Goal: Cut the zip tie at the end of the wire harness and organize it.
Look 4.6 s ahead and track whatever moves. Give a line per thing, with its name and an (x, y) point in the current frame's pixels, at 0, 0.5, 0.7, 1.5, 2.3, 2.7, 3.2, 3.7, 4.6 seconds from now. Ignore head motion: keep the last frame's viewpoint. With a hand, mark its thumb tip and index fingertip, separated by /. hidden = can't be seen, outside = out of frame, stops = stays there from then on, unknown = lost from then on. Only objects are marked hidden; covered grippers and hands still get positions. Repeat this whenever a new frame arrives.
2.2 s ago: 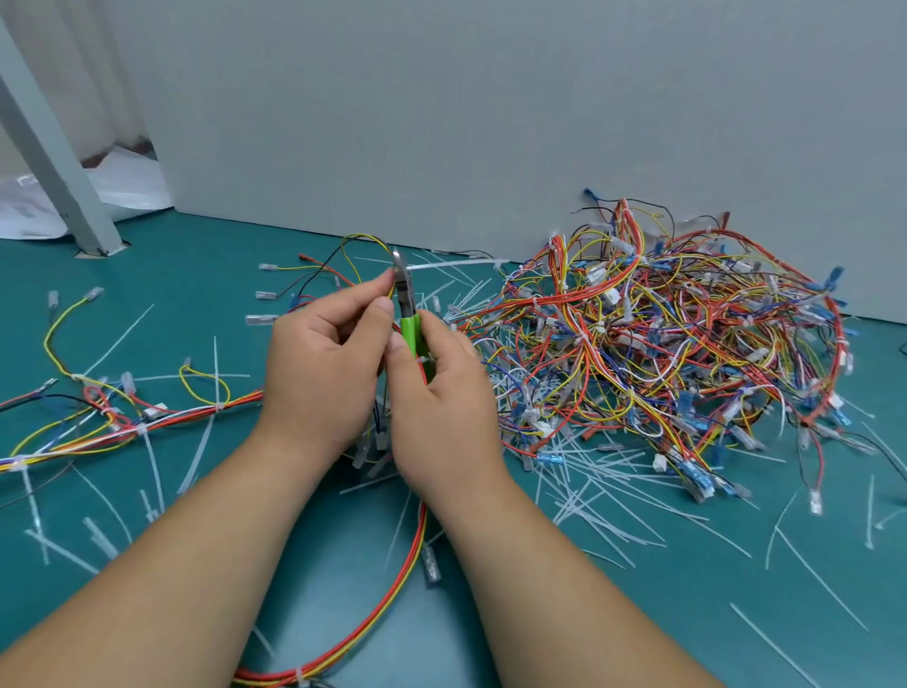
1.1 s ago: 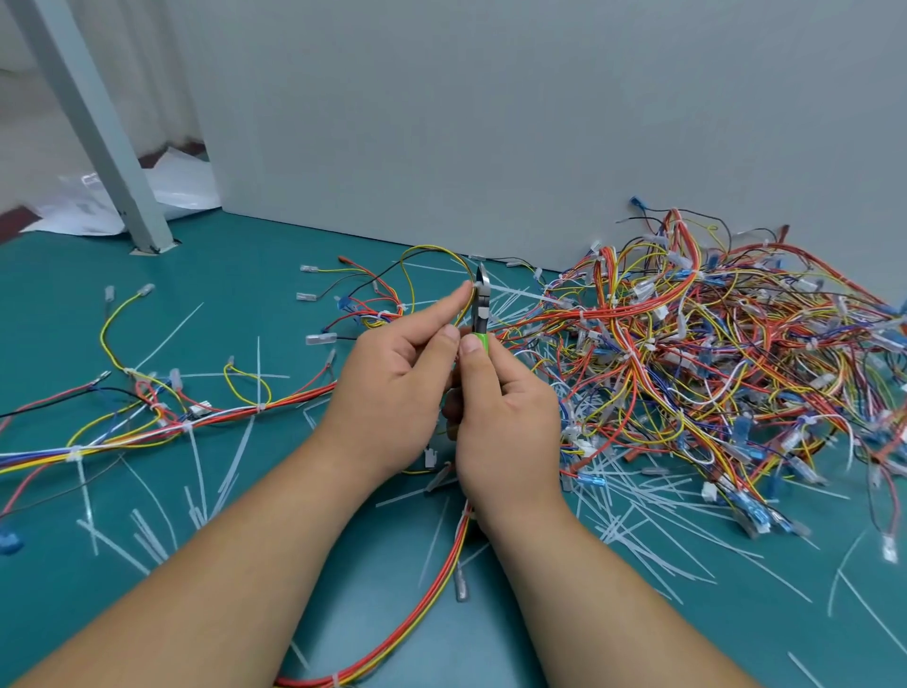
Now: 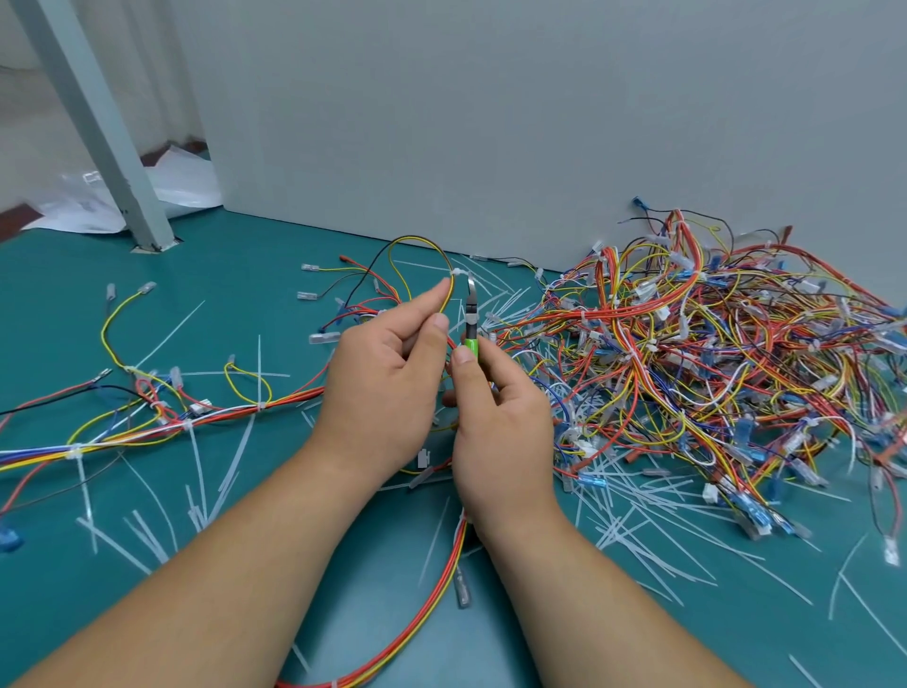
green-handled cutting pliers: (471, 340) (462, 353) (463, 353) (461, 352) (463, 353) (462, 352) (518, 347) (512, 346) (539, 352)
multicolored wire harness: (448, 383) (457, 390) (459, 390) (458, 387) (461, 390) (456, 387) (473, 385) (475, 382) (451, 382)
left hand: (434, 314)/(441, 275) (437, 316)/(445, 276) (440, 317)/(447, 279) (439, 320)/(454, 278) (437, 321)/(454, 281) (430, 316)/(441, 277) (451, 341)/(480, 315) (453, 335)/(467, 325) (425, 313)/(428, 312)
right hand: (458, 346)/(431, 355) (468, 355)/(431, 362) (465, 356)/(431, 364) (460, 352)/(429, 362) (467, 351)/(435, 359) (459, 349)/(431, 359) (481, 359)/(497, 317) (484, 358)/(472, 326) (509, 366)/(504, 318)

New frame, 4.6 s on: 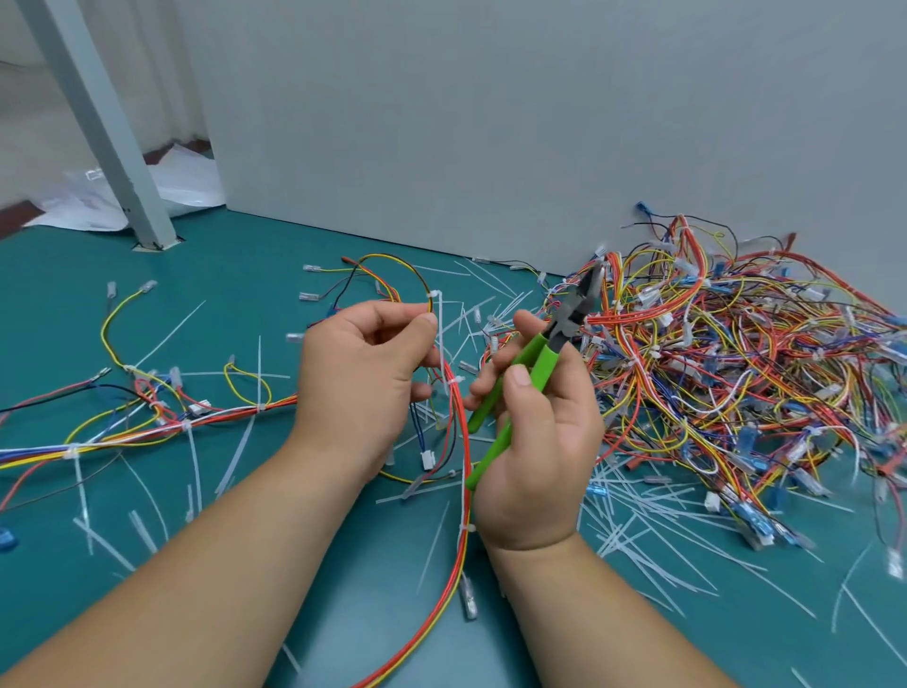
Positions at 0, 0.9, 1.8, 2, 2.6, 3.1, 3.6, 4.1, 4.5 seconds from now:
green-handled cutting pliers: (541, 357) (512, 353) (468, 376) (470, 375) (472, 375) (475, 369) (518, 353) (506, 350) (522, 347)
multicolored wire harness: (452, 386) (434, 394) (416, 397) (417, 397) (419, 398) (424, 397) (443, 382) (466, 382) (478, 368)
left hand: (427, 317)/(430, 315) (437, 322)/(438, 289) (424, 317)/(425, 300) (425, 317)/(425, 300) (433, 322)/(435, 304) (437, 320)/(440, 299) (431, 323)/(435, 292) (468, 351)/(459, 371) (474, 363)/(475, 373)
right hand: (511, 371)/(507, 323) (503, 340)/(463, 320) (472, 348)/(399, 371) (468, 349)/(394, 374) (477, 346)/(400, 368) (473, 341)/(417, 359) (528, 322)/(475, 324) (484, 350)/(451, 325) (488, 352)/(480, 315)

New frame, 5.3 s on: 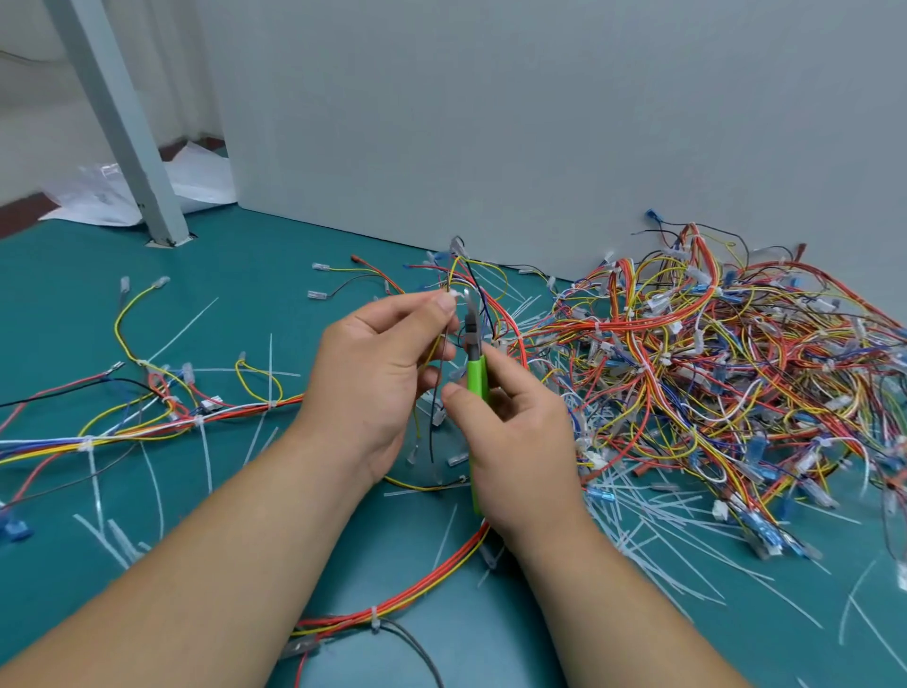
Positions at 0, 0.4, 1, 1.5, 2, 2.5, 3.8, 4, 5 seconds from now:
green-handled cutting pliers: (476, 374) (471, 378) (472, 375) (471, 376) (470, 376) (473, 376) (468, 366) (501, 354) (479, 387)
multicolored wire harness: (445, 357) (443, 361) (444, 359) (442, 361) (441, 360) (445, 361) (431, 353) (429, 352) (440, 340)
left hand: (449, 301)/(461, 303) (455, 303)/(465, 302) (448, 302)/(462, 302) (453, 307)/(457, 306) (452, 304)/(458, 304) (454, 307)/(467, 305) (440, 293)/(446, 295) (431, 291)/(440, 291) (452, 292)/(468, 303)
right hand: (443, 383)/(437, 349) (441, 381)/(431, 354) (442, 380)/(433, 358) (438, 387)/(431, 358) (436, 385)/(430, 350) (438, 379)/(436, 344) (434, 390)/(462, 320) (486, 362)/(471, 328) (475, 369)/(396, 363)

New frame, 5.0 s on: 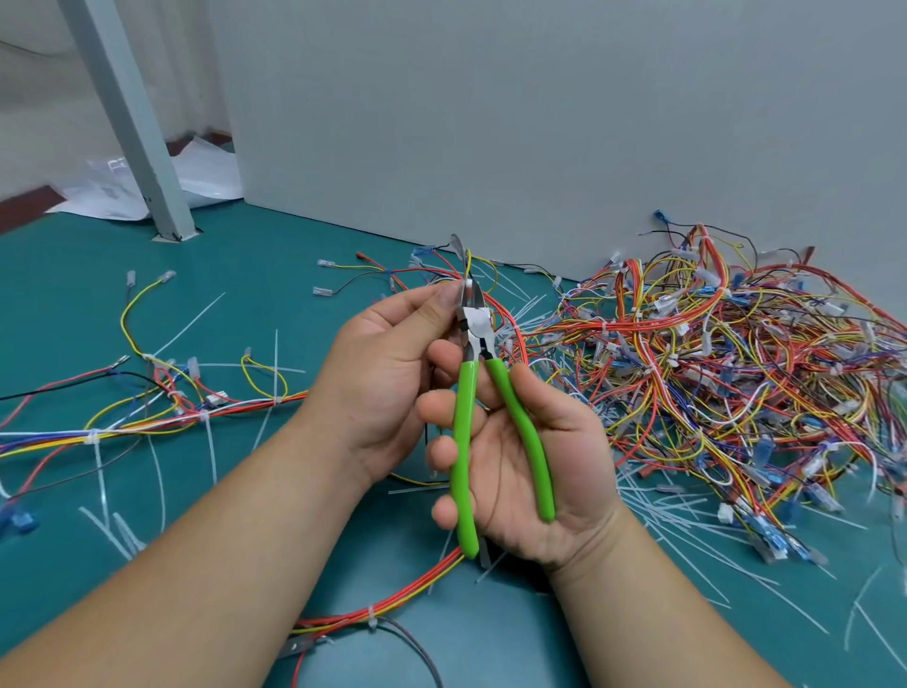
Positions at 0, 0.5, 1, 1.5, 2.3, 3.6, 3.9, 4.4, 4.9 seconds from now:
green-handled cutting pliers: (486, 386) (495, 384) (493, 385) (489, 389) (491, 388) (496, 390) (500, 390) (505, 381) (551, 355)
multicolored wire harness: (448, 338) (452, 339) (452, 335) (449, 340) (449, 339) (452, 338) (455, 338) (456, 337) (487, 338)
left hand: (461, 290)/(477, 301) (470, 298)/(487, 317) (467, 295)/(483, 307) (469, 292)/(482, 317) (464, 291)/(480, 315) (470, 296)/(486, 324) (473, 300)/(497, 322) (467, 301)/(483, 307) (491, 341)/(496, 366)
right hand: (482, 367)/(404, 360) (486, 364)/(417, 355) (490, 365)/(410, 353) (485, 366)/(403, 363) (485, 366)/(410, 360) (489, 364)/(418, 355) (489, 364)/(423, 354) (513, 349)/(445, 342) (557, 337)/(515, 304)

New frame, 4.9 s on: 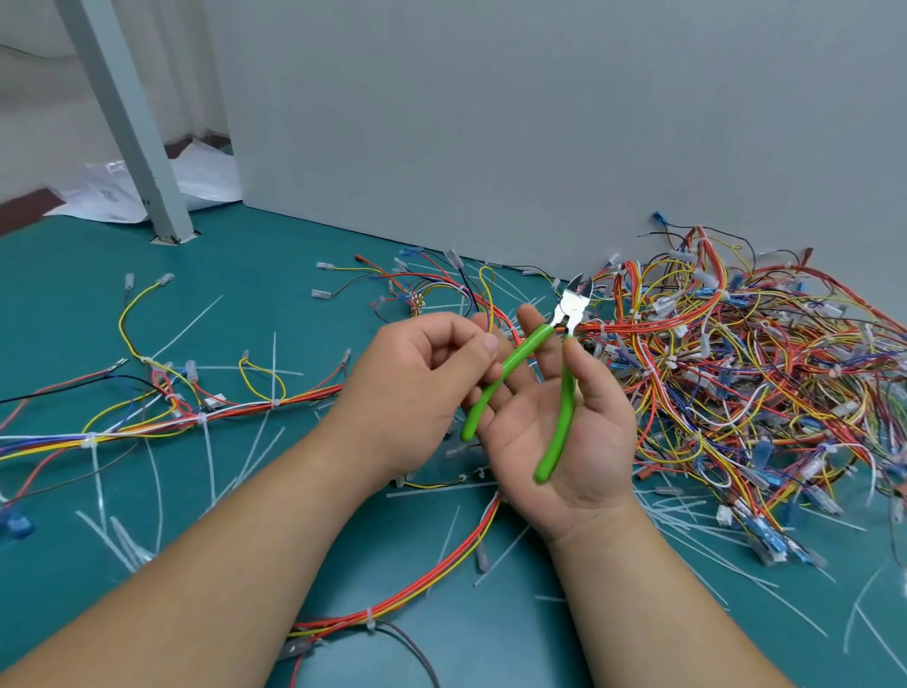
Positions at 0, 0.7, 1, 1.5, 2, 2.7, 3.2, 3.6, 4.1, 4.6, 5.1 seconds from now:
green-handled cutting pliers: (548, 357) (523, 361) (526, 363) (529, 367) (526, 366) (455, 394) (459, 386) (558, 351) (506, 369) (500, 365) (515, 359)
multicolored wire harness: (485, 340) (476, 352) (479, 360) (488, 360) (476, 362) (488, 337) (425, 311) (411, 294) (414, 298) (437, 330) (437, 331)
left hand: (489, 343)/(494, 368) (465, 380)/(440, 401) (463, 408)/(440, 417) (485, 373)/(476, 401) (454, 373)/(449, 384) (419, 280)/(461, 336) (417, 296)/(449, 323) (372, 273)/(384, 273) (359, 264)/(372, 267) (443, 320)/(409, 296) (420, 308)/(417, 294)
right hand: (555, 339)/(512, 306) (524, 346)/(482, 314) (529, 348)/(486, 315) (508, 358)/(506, 328) (508, 356)/(498, 319) (420, 417)/(412, 387) (444, 389)/(402, 363) (556, 346)/(517, 306) (492, 366)/(469, 338) (461, 384)/(462, 325) (477, 372)/(471, 319)

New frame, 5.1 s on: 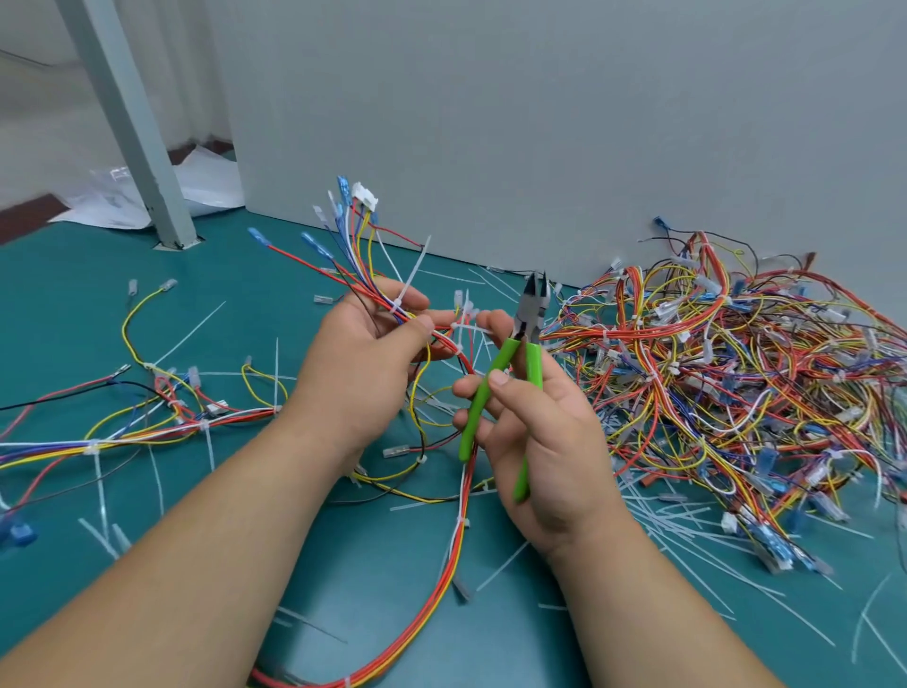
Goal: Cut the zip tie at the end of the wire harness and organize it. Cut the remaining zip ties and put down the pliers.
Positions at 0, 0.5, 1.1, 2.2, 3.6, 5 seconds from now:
green-handled cutting pliers: (517, 366) (547, 359) (503, 362) (495, 356) (492, 363) (488, 363)
multicolored wire harness: (439, 338) (436, 343) (453, 333) (447, 332) (458, 353) (463, 357)
left hand: (422, 315)/(419, 300) (417, 303)/(414, 307) (434, 295)/(458, 309) (420, 289)/(441, 302) (450, 313)/(476, 326) (457, 322)/(464, 326)
right hand: (479, 379)/(473, 326) (555, 358)/(502, 317) (506, 355)/(482, 324) (481, 368)/(487, 332) (467, 375)/(488, 336) (480, 366)/(475, 362)

